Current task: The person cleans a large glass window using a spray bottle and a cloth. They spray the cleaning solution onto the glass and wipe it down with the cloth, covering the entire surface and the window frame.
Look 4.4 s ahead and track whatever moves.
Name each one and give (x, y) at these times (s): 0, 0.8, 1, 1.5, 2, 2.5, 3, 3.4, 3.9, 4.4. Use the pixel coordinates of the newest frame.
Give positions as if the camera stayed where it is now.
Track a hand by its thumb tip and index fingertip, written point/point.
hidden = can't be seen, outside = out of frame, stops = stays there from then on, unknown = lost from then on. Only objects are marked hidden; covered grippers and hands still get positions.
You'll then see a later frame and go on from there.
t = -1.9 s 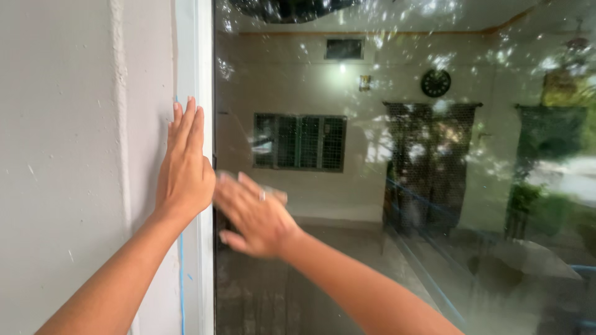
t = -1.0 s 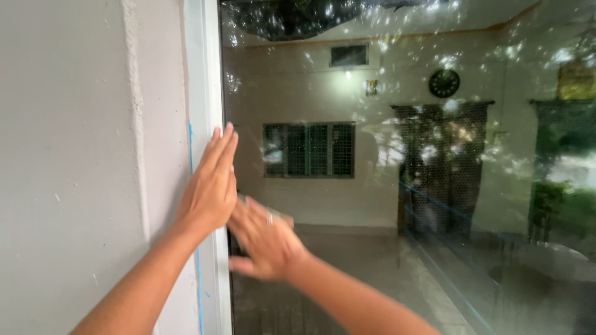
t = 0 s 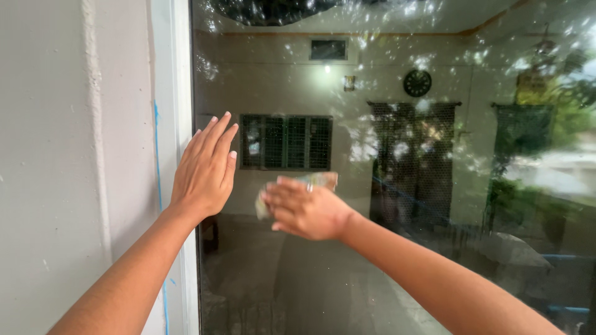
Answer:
small beige-green cleaning cloth: (298, 188) (310, 130) (284, 256) (420, 74) (317, 305) (417, 101) (311, 278) (526, 90) (387, 298) (558, 94)
left hand: (231, 152)/(233, 125) (253, 152)/(240, 113) (242, 152)/(236, 116) (247, 165)/(235, 125) (245, 164)/(234, 124) (247, 166)/(235, 128) (272, 156)/(245, 122) (325, 160)/(296, 120) (390, 169)/(369, 124) (395, 174)/(371, 132)
right hand: (272, 229)/(270, 204) (306, 161)/(273, 132) (284, 276)/(251, 262) (390, 95)/(380, 57) outside/(285, 325) (372, 125)/(396, 82) (309, 317)/(283, 279) (475, 101)/(502, 58) outside/(363, 304) (506, 127)/(532, 82)

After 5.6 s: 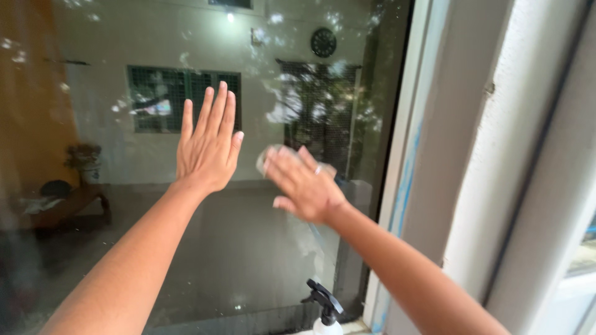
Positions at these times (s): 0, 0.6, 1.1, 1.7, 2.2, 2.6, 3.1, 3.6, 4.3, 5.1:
small beige-green cleaning cloth: (291, 163) (349, 62) (380, 56) (396, 103) (381, 188) (360, 193) (181, 186) (190, 172) outside (214, 135)
left hand: (241, 135)/(233, 93) (296, 123)/(290, 72) unknown
right hand: (276, 201)/(268, 160) (331, 113)/(334, 63) (345, 87)/(373, 43) (364, 132)/(392, 97) (349, 201)/(377, 174) (325, 191)/(359, 172) (134, 222)/(160, 174) (166, 211)/(171, 171) outside (181, 150)/(202, 115)

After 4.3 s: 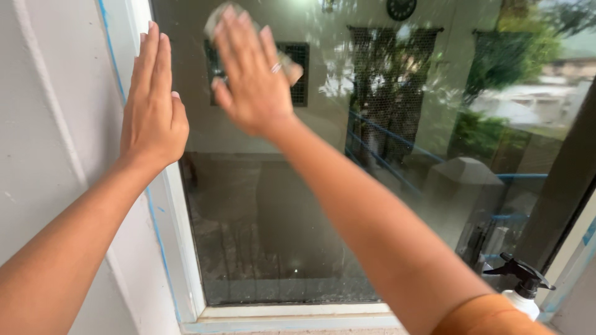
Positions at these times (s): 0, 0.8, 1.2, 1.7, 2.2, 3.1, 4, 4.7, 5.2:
small beige-green cleaning cloth: (250, 42) (458, 106) (539, 134) (264, 154) (583, 45) (313, 67) (235, 244) (238, 308) (236, 227)
left hand: (169, 97)/(165, 36) (248, 117)/(242, 71) (255, 119)/(250, 74) (255, 100)/(255, 46) (308, 90)/(310, 37) (277, 95)/(273, 37) (200, 231)/(196, 192) (196, 315)/(198, 273) (182, 297)/(190, 250)
right hand: (215, 82)/(226, 25) (412, 121)/(448, 87) (525, 105)/(562, 105) (254, 195)/(236, 152) (525, 45)/(579, 15) (263, 115)/(277, 55) (204, 295)/(202, 248) outside/(209, 324) (232, 277)/(197, 247)

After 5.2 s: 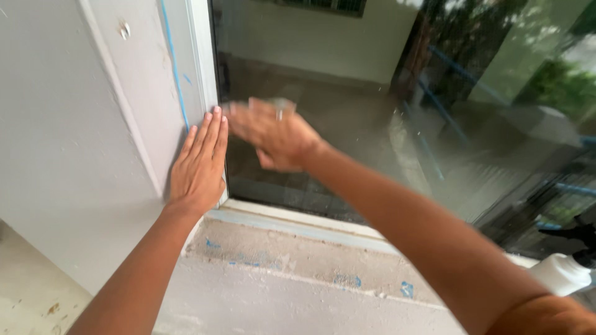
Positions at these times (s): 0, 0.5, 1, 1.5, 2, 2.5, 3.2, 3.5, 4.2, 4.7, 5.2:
small beige-green cleaning cloth: (270, 106) (264, 119) (259, 131) (250, 6) outside outside outside (237, 45) outside outside outside
left hand: (211, 161)/(222, 116) (209, 94)/(215, 27) (211, 134)/(223, 79) (203, 75)/(226, 10) outside outside outside outside outside outside outside

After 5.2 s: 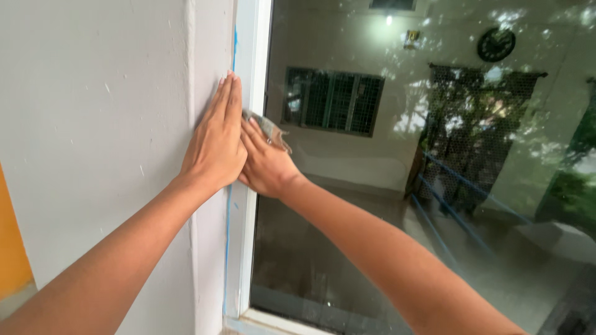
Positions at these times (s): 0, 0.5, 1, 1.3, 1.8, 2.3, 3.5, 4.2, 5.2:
small beige-green cleaning cloth: (266, 130) (261, 241) (263, 313) (270, 309) (280, 306) (309, 333) outside outside outside
left hand: (231, 132)/(233, 78) (234, 231)/(247, 195) (238, 275)/(244, 236) (232, 288)/(248, 248) (235, 325)/(254, 301) outside/(280, 320) outside outside outside
right hand: (236, 173)/(233, 136) (243, 266)/(237, 250) outside/(238, 321) (280, 334)/(255, 330) (282, 334)/(264, 310) outside/(293, 333) outside outside outside

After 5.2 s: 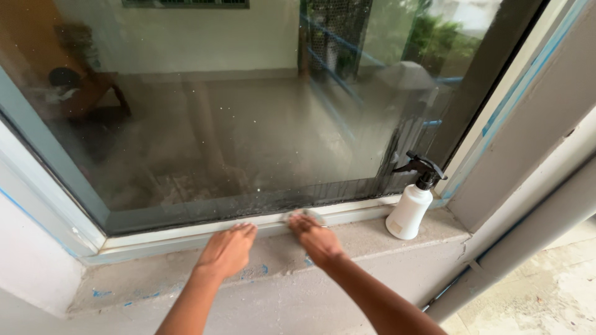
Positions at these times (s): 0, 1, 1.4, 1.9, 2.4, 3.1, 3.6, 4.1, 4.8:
small beige-green cleaning cloth: (305, 219) (439, 233) (406, 232) (342, 256) (328, 255) (412, 220) (361, 203) (384, 197) (426, 200)
white spray bottle with black trigger: (412, 205) (412, 205) (384, 196) (311, 215) (271, 219) (278, 224) stops
left hand: (238, 243)/(251, 226) (402, 221)/(398, 187) (404, 209)/(378, 197) (330, 219)/(306, 203) (285, 237)/(253, 217) (341, 221)/(353, 202) (338, 220)/(349, 203) (355, 215)/(370, 198) (362, 216)/(374, 199)
right hand: (312, 236)/(292, 220) (454, 219)/(453, 197) (420, 217)/(406, 195) (343, 237)/(333, 229) (338, 239)/(346, 240) (424, 213)/(429, 206) (376, 218)/(359, 201) (397, 213)/(393, 205) (422, 209)/(419, 194)

